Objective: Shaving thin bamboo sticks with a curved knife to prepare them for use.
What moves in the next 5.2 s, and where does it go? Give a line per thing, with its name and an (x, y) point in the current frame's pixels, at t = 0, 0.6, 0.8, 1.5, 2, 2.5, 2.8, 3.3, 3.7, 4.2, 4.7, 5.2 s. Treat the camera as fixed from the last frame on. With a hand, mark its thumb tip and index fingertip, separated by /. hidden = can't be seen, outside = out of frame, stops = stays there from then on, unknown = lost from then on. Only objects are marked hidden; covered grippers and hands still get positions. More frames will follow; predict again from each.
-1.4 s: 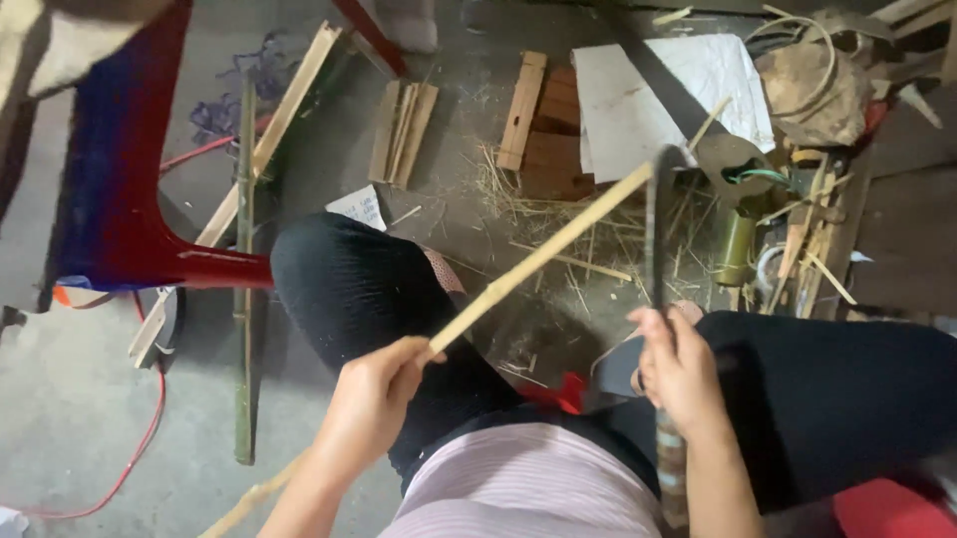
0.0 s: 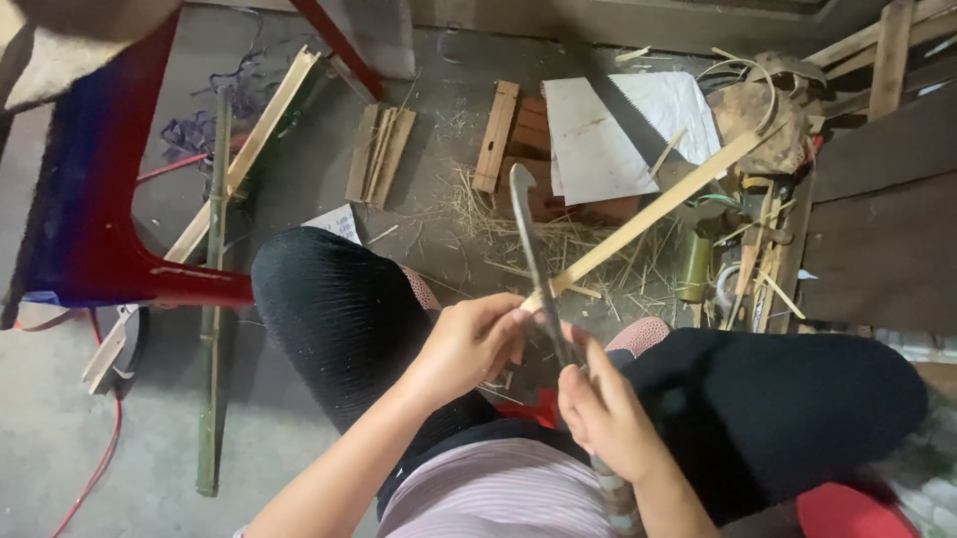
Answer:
thin pale bamboo strip: (529, 305) (485, 312) (497, 306) (480, 310) (455, 322) (458, 310) (466, 288) (479, 312) (478, 301) (440, 301) (450, 318) (531, 310)
curved hook-tipped knife: (565, 353) (527, 361) (505, 370) (496, 379) (550, 334) (721, 320) (688, 312) (560, 329) (492, 369) (499, 347) (689, 327) (603, 321)
left hand: (527, 314)/(536, 334) (468, 319)/(486, 332) (457, 333)/(464, 344) (443, 332)/(451, 345) (448, 331)/(459, 346) (466, 326)/(462, 303) (457, 295)/(469, 301) (478, 310)/(484, 330) (442, 324)/(433, 340) (424, 318)/(419, 333) (447, 320)/(456, 347) (494, 346)/(495, 325)
right hand: (565, 369)/(549, 331) (525, 379)/(527, 379) (504, 399)/(515, 376) (511, 416)/(523, 398) (534, 383)/(552, 393) (722, 324)/(689, 347) (682, 335)/(658, 359) (552, 355)/(564, 362) (496, 404)/(513, 400) (509, 388)/(522, 383) (700, 323)/(644, 284) (605, 328)/(577, 282)

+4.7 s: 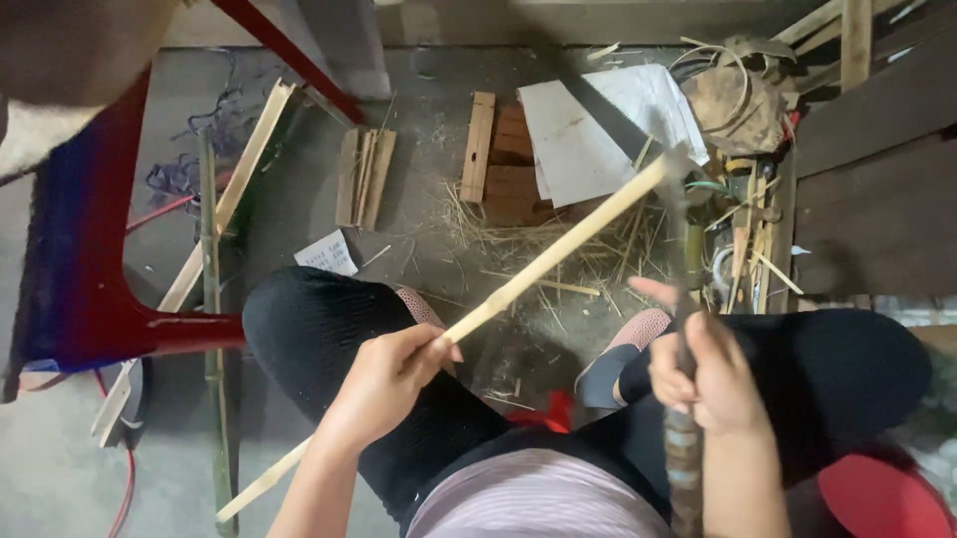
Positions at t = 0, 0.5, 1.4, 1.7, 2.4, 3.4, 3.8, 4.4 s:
thin pale bamboo strip: (447, 338) (527, 320) (492, 313) (451, 388) (444, 311) (483, 330) (484, 330) (499, 334)
curved hook-tipped knife: (685, 321) (600, 324) (504, 365) (614, 301) (613, 314) (529, 344) (523, 356) (544, 348)
left hand: (444, 340)/(457, 365) (495, 361)/(494, 338) (471, 341)/(490, 355) (448, 384)/(458, 410) (459, 287)/(468, 282) (496, 328)/(503, 329) (496, 329)/(505, 334) (513, 328)/(525, 328)
right hand: (695, 317)/(636, 282) (602, 331)/(570, 287) (510, 396)/(524, 382) (594, 311)/(610, 326) (588, 334)/(592, 328) (515, 350)/(531, 341) (514, 365)/(532, 348) (537, 354)/(535, 352)

